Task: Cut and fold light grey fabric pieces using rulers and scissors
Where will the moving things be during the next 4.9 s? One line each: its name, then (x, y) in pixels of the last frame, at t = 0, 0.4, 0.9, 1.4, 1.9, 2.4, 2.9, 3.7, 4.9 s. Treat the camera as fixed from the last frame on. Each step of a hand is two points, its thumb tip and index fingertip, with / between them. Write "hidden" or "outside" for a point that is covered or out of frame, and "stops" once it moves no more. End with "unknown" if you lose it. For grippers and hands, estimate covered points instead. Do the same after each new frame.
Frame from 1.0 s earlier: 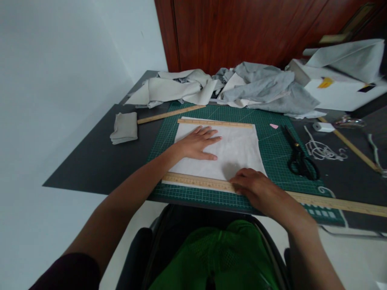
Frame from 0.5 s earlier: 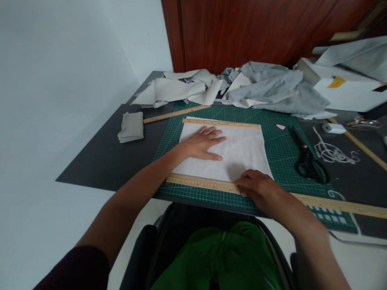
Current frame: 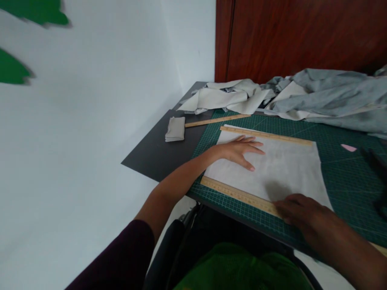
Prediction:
long wide wooden ruler: (305, 220) (306, 220) (306, 221) (295, 216) (282, 210) (269, 204) (256, 204) (267, 207) (255, 196)
left hand: (252, 172)/(264, 155) (251, 176)/(264, 155) (253, 176)/(265, 155) (259, 176)/(266, 153) (257, 175)/(265, 153) (259, 171)/(263, 152) (261, 158)/(261, 154) (284, 147)/(271, 136) (274, 141)/(270, 134)
right hand: (290, 213)/(273, 210) (291, 216)/(272, 212) (290, 214)/(272, 211) (289, 214)/(267, 208) (272, 209)/(255, 200) (263, 202)/(249, 198) (246, 200)/(229, 192) (247, 205)/(230, 190) (246, 197)/(233, 189)

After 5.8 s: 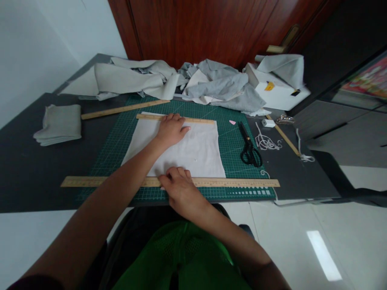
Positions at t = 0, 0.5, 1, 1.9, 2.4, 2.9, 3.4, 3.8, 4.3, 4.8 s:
long wide wooden ruler: (172, 182) (172, 182) (175, 182) (179, 187) (176, 186) (177, 186) stops
left hand: (189, 128)/(186, 122) (189, 128)/(185, 121) (189, 129)/(185, 122) (188, 131)/(183, 125) (188, 133)/(179, 127) (189, 133)/(183, 126) (195, 139)/(188, 122) (196, 144)/(187, 123) stops
right hand: (170, 187)/(160, 183) (170, 184)/(161, 186) (170, 185)/(161, 187) (169, 188)/(157, 189) (168, 187)/(157, 188) (167, 188)/(158, 188) (167, 190)/(157, 188) (165, 190)/(156, 186) (214, 110)/(212, 111) (226, 124)/(227, 124)

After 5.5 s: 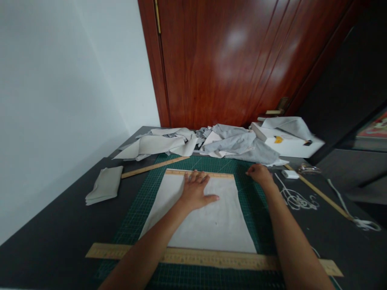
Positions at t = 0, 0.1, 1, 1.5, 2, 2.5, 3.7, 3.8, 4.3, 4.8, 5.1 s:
pink tailor's chalk: (247, 173) (246, 169) (235, 171) (234, 173) (234, 174) (235, 174) (234, 174) (234, 174) (238, 170) (273, 151) (280, 155)
right hand: (246, 171)/(249, 172) (246, 168)/(248, 170) (235, 171)/(235, 172) (235, 173)/(234, 174) (236, 174)/(234, 176) (237, 174)/(232, 176) (235, 173)/(231, 175) (236, 173)/(232, 175) (238, 171)/(236, 173) (271, 147)/(271, 151) (277, 150)/(277, 155)

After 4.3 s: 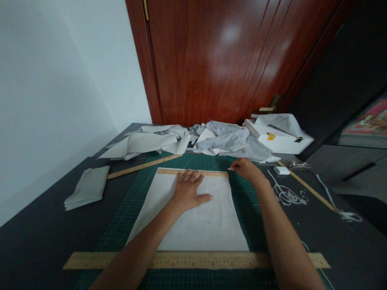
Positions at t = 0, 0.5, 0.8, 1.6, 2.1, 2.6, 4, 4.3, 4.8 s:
pink tailor's chalk: (231, 168) (265, 148) (272, 152) (260, 173) (262, 170) (218, 172) (214, 180) stops
right hand: (231, 169)/(229, 171) (263, 144)/(264, 148) (269, 147)/(269, 152) (256, 171)/(257, 171) (260, 170)/(262, 170) (216, 173)/(220, 176) (210, 179)/(216, 183) stops

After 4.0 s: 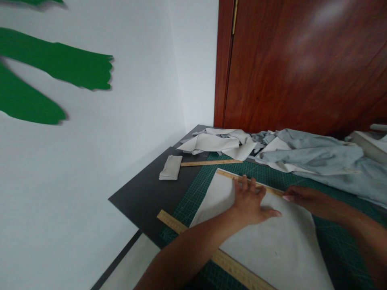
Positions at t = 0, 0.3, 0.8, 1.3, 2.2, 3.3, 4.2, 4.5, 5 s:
pink tailor's chalk: (286, 197) (286, 197) (284, 197) (281, 197) (282, 199) (282, 201) (233, 227) (210, 239) (220, 168)
left hand: (285, 215)/(265, 188) (285, 217)/(264, 188) (286, 217)/(264, 189) (288, 221)/(261, 187) (286, 221)/(262, 187) (282, 222)/(261, 187) (283, 231)/(257, 186) (278, 214)/(260, 186) (281, 229)/(260, 182)
right hand: (282, 195)/(287, 203) (281, 195)/(287, 204) (280, 195)/(286, 203) (277, 195)/(282, 202) (278, 197)/(283, 203) (279, 200)/(282, 205) (194, 277)/(181, 280) (212, 242)/(205, 239) (219, 165)/(220, 170)

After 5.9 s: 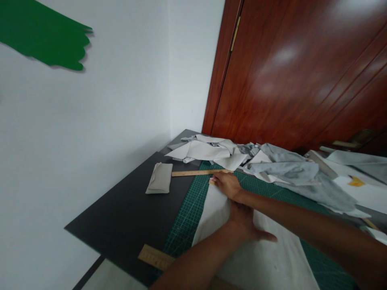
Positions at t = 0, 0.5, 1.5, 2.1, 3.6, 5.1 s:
long wide wooden ruler: (219, 285) (219, 285) (219, 285) (219, 285) (219, 285) (267, 284)
short wooden ruler: (245, 197) (245, 197) (245, 197) (245, 197) (252, 196) (255, 195)
pink tailor's chalk: (213, 179) (217, 189) (232, 226) (263, 223) hidden outside
right hand: (212, 178)/(214, 181) (213, 179)/(214, 182) (238, 228)/(231, 228) (266, 220)/(259, 224) unknown

